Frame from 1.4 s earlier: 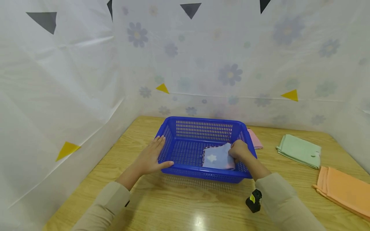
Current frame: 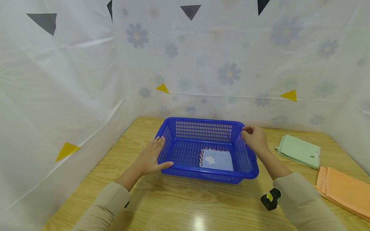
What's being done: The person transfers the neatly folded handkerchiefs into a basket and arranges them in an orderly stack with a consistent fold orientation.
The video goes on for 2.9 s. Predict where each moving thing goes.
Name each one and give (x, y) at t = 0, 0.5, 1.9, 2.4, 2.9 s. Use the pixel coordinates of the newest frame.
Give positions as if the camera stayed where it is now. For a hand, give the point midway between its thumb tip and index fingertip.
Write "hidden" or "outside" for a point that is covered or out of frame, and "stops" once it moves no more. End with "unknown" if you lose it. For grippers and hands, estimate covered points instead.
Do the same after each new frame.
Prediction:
right hand: (246, 131) (255, 130) (266, 140) (268, 141) unknown

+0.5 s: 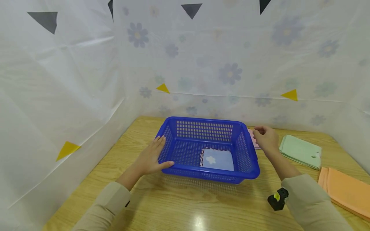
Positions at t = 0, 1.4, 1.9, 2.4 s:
right hand: (256, 130) (267, 140) (269, 141) unknown

